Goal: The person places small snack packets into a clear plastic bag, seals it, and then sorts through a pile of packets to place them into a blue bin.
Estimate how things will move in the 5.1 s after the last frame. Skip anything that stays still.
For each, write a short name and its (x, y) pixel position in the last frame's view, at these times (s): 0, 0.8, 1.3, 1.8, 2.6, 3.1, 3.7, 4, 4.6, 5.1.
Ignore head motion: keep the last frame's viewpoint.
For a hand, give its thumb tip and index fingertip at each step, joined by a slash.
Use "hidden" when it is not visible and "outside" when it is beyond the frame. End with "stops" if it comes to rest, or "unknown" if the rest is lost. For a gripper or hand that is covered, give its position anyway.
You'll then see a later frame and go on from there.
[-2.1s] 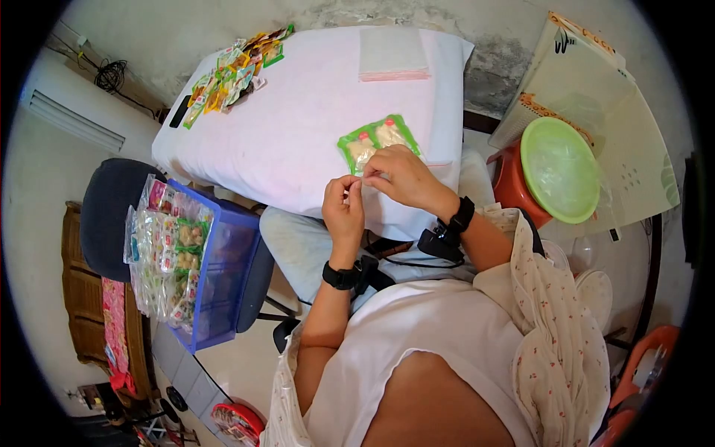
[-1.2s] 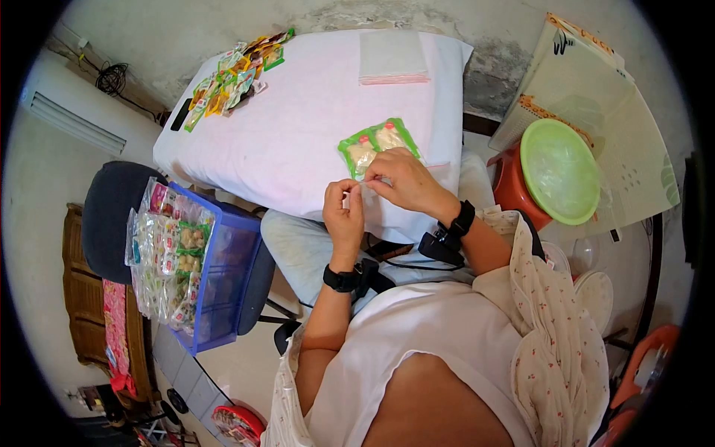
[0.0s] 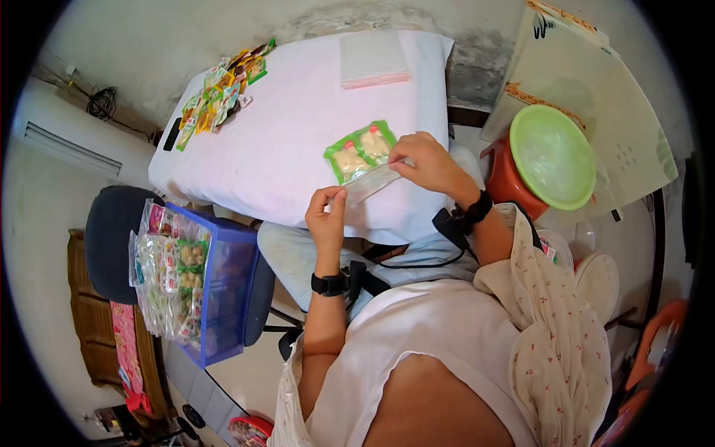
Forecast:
clear bag of green snack packets: (364, 160) (369, 160) (373, 150) (371, 143) (371, 143) (371, 147) (372, 155) (373, 156) (373, 164) (370, 166)
left hand: (343, 190)/(341, 189) (342, 188)/(340, 187) (378, 164)/(374, 154) (400, 157)/(397, 155) (401, 161)/(397, 159) (396, 166)/(392, 163) (389, 181)/(385, 176) (383, 186)/(381, 182) (357, 212)/(356, 208) (336, 202)/(334, 192)
right hand: (396, 165)/(396, 161) (414, 153)/(410, 151) (411, 153)/(409, 153) (409, 155)/(408, 151) (410, 158)/(410, 155) (412, 162)/(412, 159) (412, 173)/(413, 170) (412, 176)/(413, 172) (420, 186)/(419, 183) (406, 162)/(403, 160)

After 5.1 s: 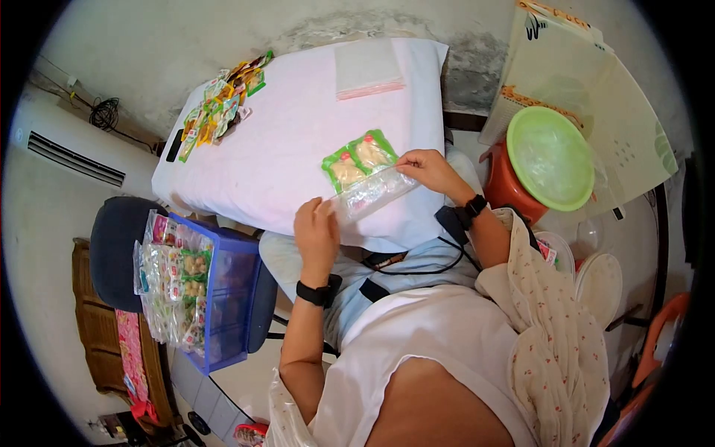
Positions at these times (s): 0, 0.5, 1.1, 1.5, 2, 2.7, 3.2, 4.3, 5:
clear bag of green snack packets: (365, 174) (356, 169) (221, 230) (173, 275) (186, 268) stops
yellow snack packet: hidden hidden hidden hidden hidden hidden (203, 124) (201, 125) (208, 103)
left hand: (332, 211)/(330, 201) (357, 196)/(354, 175) (197, 249)/(194, 235) (154, 287)/(153, 282) (166, 280)/(156, 274) (223, 225)/(211, 212) (232, 152)/(223, 141) (201, 138)/(195, 133) (202, 119)/(204, 118)
right hand: (400, 169)/(398, 168) (397, 181)/(381, 153) (234, 200)/(230, 199) (171, 249)/(171, 246) (188, 247)/(189, 242) (248, 177)/(249, 172) (272, 155)/(267, 141) (257, 158)/(254, 152) (258, 158)/(253, 151)

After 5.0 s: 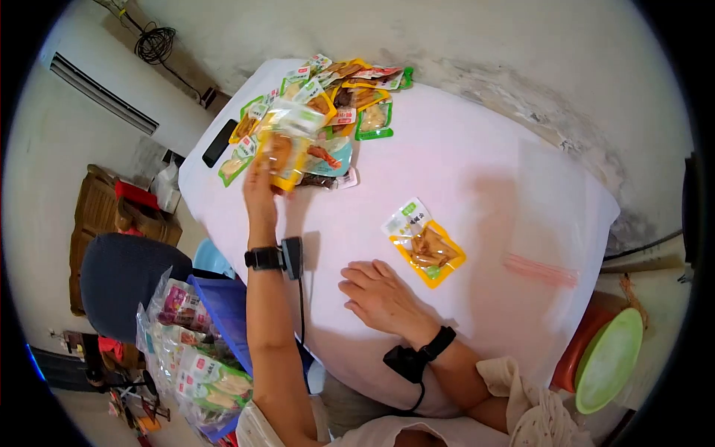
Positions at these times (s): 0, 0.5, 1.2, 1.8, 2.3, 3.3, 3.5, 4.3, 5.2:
yellow snack packet: (425, 242) (425, 242) (425, 242) (425, 242) (425, 242) (425, 272) (425, 273) stops
yellow snack packet: (286, 145) (478, 220) (478, 220) (478, 220) (478, 220) (462, 223) (444, 230) (436, 244) (436, 244)
yellow snack packet: (318, 103) (314, 100) (375, 209) (375, 209) (375, 209) (397, 245) (385, 259) (371, 257) (371, 257)
yellow snack packet: hidden hidden (322, 99) (324, 95) (329, 85) (411, 214) (391, 228) (385, 224) (385, 224)
left hand: (268, 161)/(272, 154) (335, 125)/(326, 113) (326, 133)/(326, 122) (333, 113)/(320, 110) (317, 107)/(316, 98) (413, 253)/(403, 207) (399, 275)/(387, 232) (402, 393)/(411, 380) (440, 376)/(450, 364)
right hand: (352, 302)/(347, 287) (352, 303)/(349, 289) (351, 303)/(346, 287) (350, 305)/(345, 288) (352, 307)/(346, 288) (418, 245)/(427, 212) (405, 259)/(408, 225) outside (575, 263)/(572, 263)

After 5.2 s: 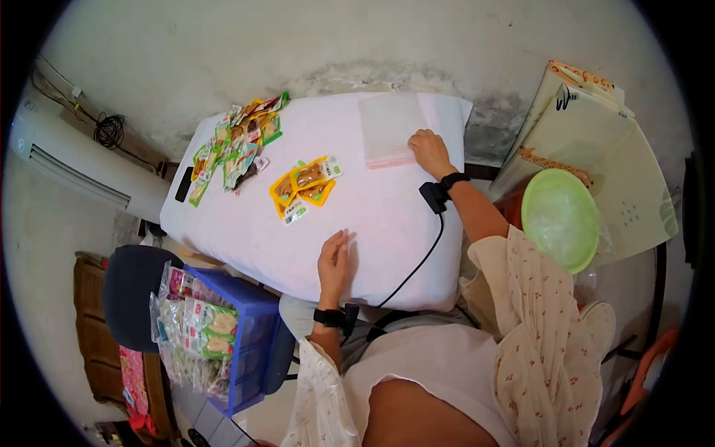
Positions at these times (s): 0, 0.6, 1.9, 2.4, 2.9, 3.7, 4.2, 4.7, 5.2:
clear zip bag: (391, 129) (382, 120) (300, 255) (292, 254) (283, 255) (346, 259) (329, 257) (350, 254) (349, 254)
yellow snack packet: (315, 174) (315, 174) (315, 174) (313, 174) (325, 164) (380, 243) (363, 246) (366, 240) (362, 232)
left hand: (344, 244)/(347, 234) (355, 227)/(358, 219) (292, 271)/(280, 262) (271, 282)/(260, 267) (277, 289)/(265, 272) (352, 285)/(348, 267) (350, 294)/(350, 276) (346, 295)/(342, 278) (380, 292)/(373, 278)
right hand: (411, 142)/(412, 144) (400, 137)/(404, 136) (323, 254)/(323, 252) (326, 194)/(320, 179) (337, 162)/(331, 158) (395, 256)/(387, 250) (386, 251)/(387, 234) (394, 258)/(394, 254) (393, 265)/(395, 251)

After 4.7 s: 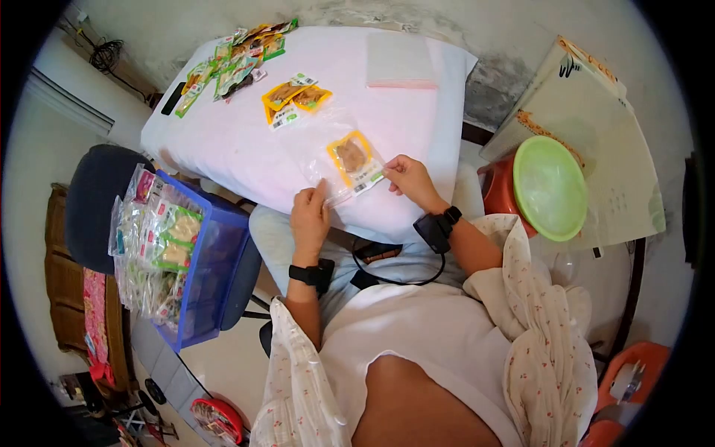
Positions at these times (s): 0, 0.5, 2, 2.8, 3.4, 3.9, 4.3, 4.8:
clear zip bag: (338, 156) (339, 152) (358, 149) (357, 145) (360, 140) (359, 138) (358, 142) (368, 142)
yellow snack packet: (354, 160) (354, 151) (363, 122) stops
yellow snack packet: (286, 92) (286, 92) (286, 92) (286, 92) (286, 93) (293, 88) (291, 88) (391, 195)
left hand: (327, 203)/(327, 179) (366, 202)/(361, 183) (378, 184)/(376, 166) (380, 188)/(377, 172) (274, 99)/(265, 111) (292, 94)/(278, 86) (276, 90)/(273, 89) (360, 180)/(363, 172)
right hand: (385, 168)/(385, 166) (385, 172)/(389, 157) (388, 178)/(385, 173) (395, 171)/(391, 166) (394, 171)/(392, 167) (394, 171)/(392, 168) (397, 170)/(398, 166) (404, 194)/(401, 174)

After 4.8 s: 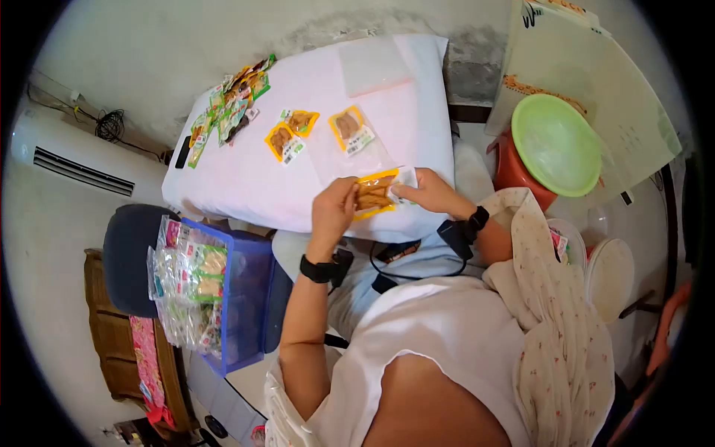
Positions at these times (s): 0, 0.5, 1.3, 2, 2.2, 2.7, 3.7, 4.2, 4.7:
clear zip bag: (349, 149) (352, 158) (348, 159) (349, 152) (343, 155) (346, 162) (353, 157) (355, 164) (356, 156)
yellow snack packet: (285, 143) (285, 143) (285, 143) (285, 143) (285, 143) (285, 143) (270, 150) (423, 154) (404, 198)
yellow snack packet: (382, 191) (407, 208) (391, 187) (335, 159) (328, 156) stops
left hand: (350, 184)/(352, 177) (347, 198)/(337, 182) (351, 197)/(351, 188) (349, 199)/(343, 182) (346, 197)/(341, 182) (321, 187)/(313, 177) (271, 162)/(273, 158) (379, 194)/(365, 174) (365, 178)/(364, 171)
right hand: (395, 187)/(389, 169) (421, 196)/(416, 194) (405, 186)/(400, 186) (347, 161)/(340, 158) (339, 160)/(333, 152) (339, 176)/(333, 171) (393, 175)/(382, 178) (439, 166)/(430, 161) (420, 196)/(411, 191)

